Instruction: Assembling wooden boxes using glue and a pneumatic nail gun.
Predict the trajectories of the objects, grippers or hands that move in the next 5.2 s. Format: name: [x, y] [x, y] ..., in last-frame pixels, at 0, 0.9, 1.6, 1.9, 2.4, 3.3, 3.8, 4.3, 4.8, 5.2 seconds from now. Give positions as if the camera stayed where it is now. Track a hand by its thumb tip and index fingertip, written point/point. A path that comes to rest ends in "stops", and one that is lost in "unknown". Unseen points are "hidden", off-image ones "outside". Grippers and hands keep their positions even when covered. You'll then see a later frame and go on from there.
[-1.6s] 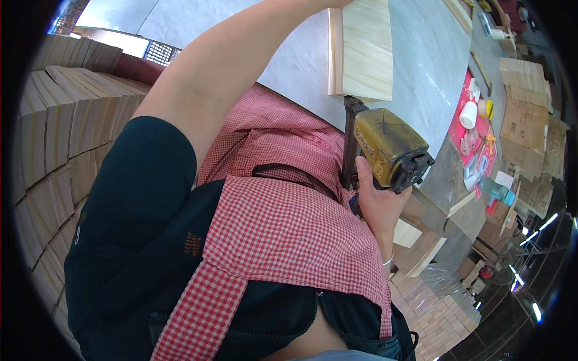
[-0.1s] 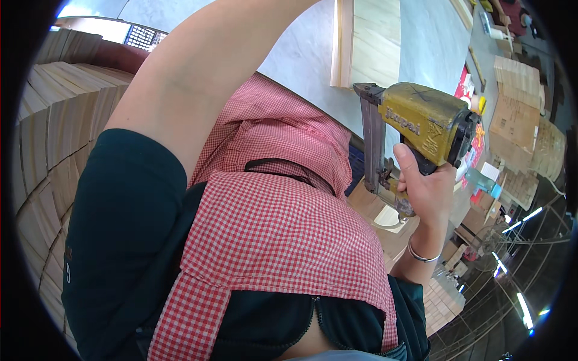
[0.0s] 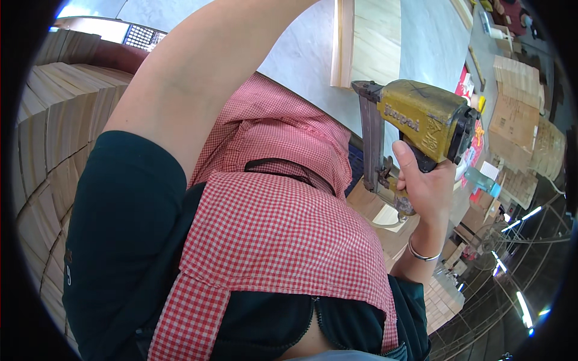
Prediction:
light wooden box: [368, 43] [358, 57] [376, 64] [375, 63] [378, 68] [386, 73] [395, 65] [398, 66] [378, 53] [361, 45]
yellow pneumatic nail gun: [417, 128] [439, 163] [445, 166] [442, 158] [446, 154] [442, 145] [443, 144] [443, 146] [440, 118] [416, 101]
left hand: outside outside [353, 63]/[369, 30] [359, 69]/[364, 33] [363, 71]/[370, 39] [366, 87]/[400, 38] [340, 91]/[366, 13] [342, 87]/[373, 15] [338, 90]/[359, 15] [323, 89]/[339, 15]
right hand: [400, 141]/[408, 136] [421, 171]/[426, 171] [429, 170]/[429, 174] [429, 163]/[426, 169] [428, 162]/[427, 167] [422, 156]/[427, 155] [417, 163]/[429, 147] [414, 166]/[426, 148] [415, 138]/[425, 131] [393, 125]/[409, 113]

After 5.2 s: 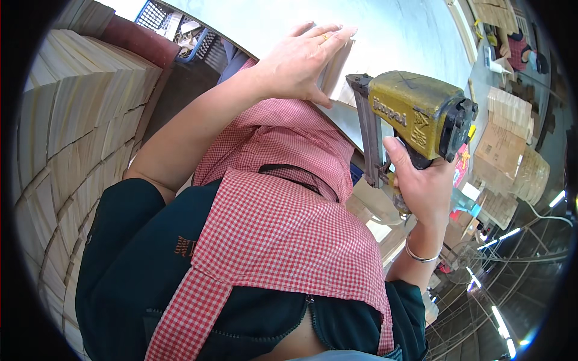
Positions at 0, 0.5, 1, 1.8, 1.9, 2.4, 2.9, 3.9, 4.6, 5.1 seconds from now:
light wooden box: [366, 61] [357, 59] [377, 88] [384, 98] [384, 98] [388, 100] [391, 81] [371, 44] stops
yellow pneumatic nail gun: [411, 119] [397, 113] [444, 177] [431, 180] stops
small silvery plastic packet: hidden hidden [450, 193] [448, 185] [444, 174] [445, 183] stops
pliers: hidden hidden hidden [464, 167] [464, 167] [460, 154] [459, 175] [459, 126] [455, 112] [453, 108]
left hand: [325, 97]/[353, 31] [316, 95]/[340, 32] [302, 85]/[332, 23] [268, 77]/[288, 2] [282, 64]/outside [362, 123]/[413, 83] [391, 93]/[413, 51] [419, 98]/[421, 64] stops
right hand: [388, 137]/[402, 128] [376, 135]/[391, 126] [422, 186]/[434, 184] [437, 182]/[438, 182] [444, 172]/[445, 174] [452, 142]/[453, 142] [451, 175]/[448, 171] [432, 128]/[443, 118] [436, 122]/[440, 121] [439, 116]/[446, 115]

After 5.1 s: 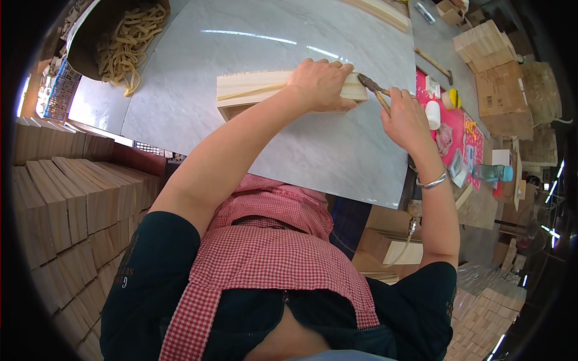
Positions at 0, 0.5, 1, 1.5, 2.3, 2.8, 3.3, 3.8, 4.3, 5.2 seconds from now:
light wooden box: [280, 90] [277, 92] [280, 90] [298, 88] [254, 79] [214, 57] hidden hidden hidden hidden
pliers: [376, 91] [375, 95] [420, 186] [447, 181] [469, 141] stops
left hand: [349, 103]/[338, 73] [349, 106]/[341, 75] [349, 99]/[342, 69] [335, 104]/[351, 64] [219, 113]/[220, 89] [208, 151]/[209, 141] unknown
right hand: [388, 108]/[394, 101] [380, 114]/[389, 110] [406, 197]/[423, 188] [437, 189]/[441, 185] [378, 95]/[381, 84] [312, 117]/[312, 108] [303, 112]/[306, 102] [306, 119]/[308, 109] [331, 86]/[337, 67] [363, 27]/[364, 16]

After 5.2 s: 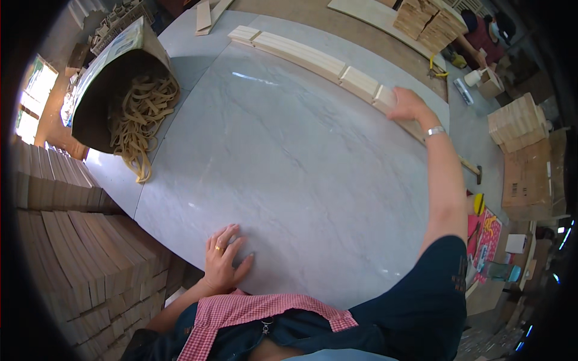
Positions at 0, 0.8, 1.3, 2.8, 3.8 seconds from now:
long grooved wooden strip: [343, 72] [293, 253] [298, 233] [317, 207] [290, 280]
long grooved wooden strip: [342, 76] [296, 238] [296, 229] [314, 202] [308, 239]
long grooved wooden strip: [341, 79] [294, 242] [295, 232] [313, 205] [324, 219]
long grooved wooden strip: [340, 81] [299, 213] [294, 206] [305, 179] [315, 166]
left hand: [248, 256]/[244, 237] [237, 237]/[240, 234] [188, 196]/[206, 173] [200, 183]/[210, 160] [190, 236]/[191, 214]
right hand: [388, 117]/[391, 100] [365, 273]/[372, 253] [378, 262]/[384, 247] [405, 245]/[411, 229] [369, 306]/[383, 294]

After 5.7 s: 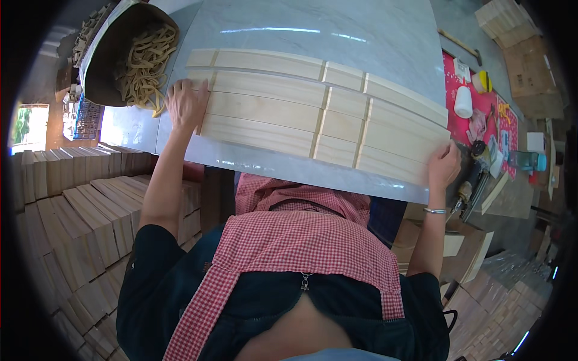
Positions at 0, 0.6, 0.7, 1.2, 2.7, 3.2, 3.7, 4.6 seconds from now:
white glue bottle with red nozzle: [463, 101] [463, 101] [463, 101] [463, 101] [463, 101] [463, 101] [472, 108] [463, 119]
long grooved wooden strip: [312, 143] [313, 145] [312, 145] [312, 145] [323, 147] [337, 126] [333, 125] [337, 129]
long grooved wooden strip: [316, 119] [316, 121] [316, 120] [316, 120] [327, 120] [342, 102] [339, 100] [345, 104]
long grooved wooden strip: [320, 95] [320, 97] [320, 96] [321, 96] [324, 93] [326, 79] [320, 74] [320, 74]
long grooved wooden strip: [318, 69] [322, 74] [322, 74] [324, 73] [326, 75] [327, 62] [323, 55] [323, 55]
left hand: [202, 83]/[188, 77] [206, 67]/[193, 64] [207, 67]/[192, 65] [209, 68]/[189, 67] [314, 163]/[320, 113] [319, 139]/[320, 93] [318, 136]/[321, 89] [351, 104]/[349, 65]
right hand: [443, 145]/[449, 140] [440, 122]/[448, 122] [440, 122]/[448, 122] [440, 122]/[448, 124] [372, 98]/[383, 82] [374, 75]/[384, 63] [469, 106]/[479, 114] [470, 117]/[470, 126]

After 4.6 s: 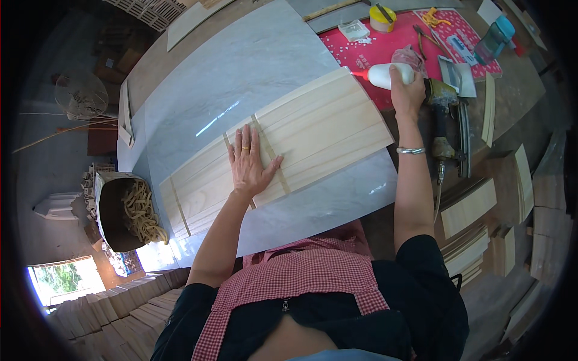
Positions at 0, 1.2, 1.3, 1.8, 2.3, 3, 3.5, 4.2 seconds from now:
white glue bottle with red nozzle: [388, 76] [434, 148] [432, 148] [294, 115] [305, 143] [269, 141] [266, 150] [221, 183]
long grooved wooden strip: [280, 185] [282, 186] [278, 187] [255, 195] [248, 199] [240, 205] [238, 207] [236, 209]
long grooved wooden strip: [273, 161] [277, 161] [274, 163] [245, 176] [239, 180] [229, 186] [227, 189] [224, 192]
left hand: [278, 156]/[253, 129] [279, 153]/[252, 126] [277, 153]/[250, 127] [241, 165]/[222, 147] unknown
right hand: [393, 67]/[405, 73] [442, 139]/[450, 140] [441, 140]/[447, 142] [295, 108]/[314, 104] [305, 136]/[328, 127] [267, 135]/[289, 124] [266, 145]/[287, 133] [221, 174]/[237, 164]

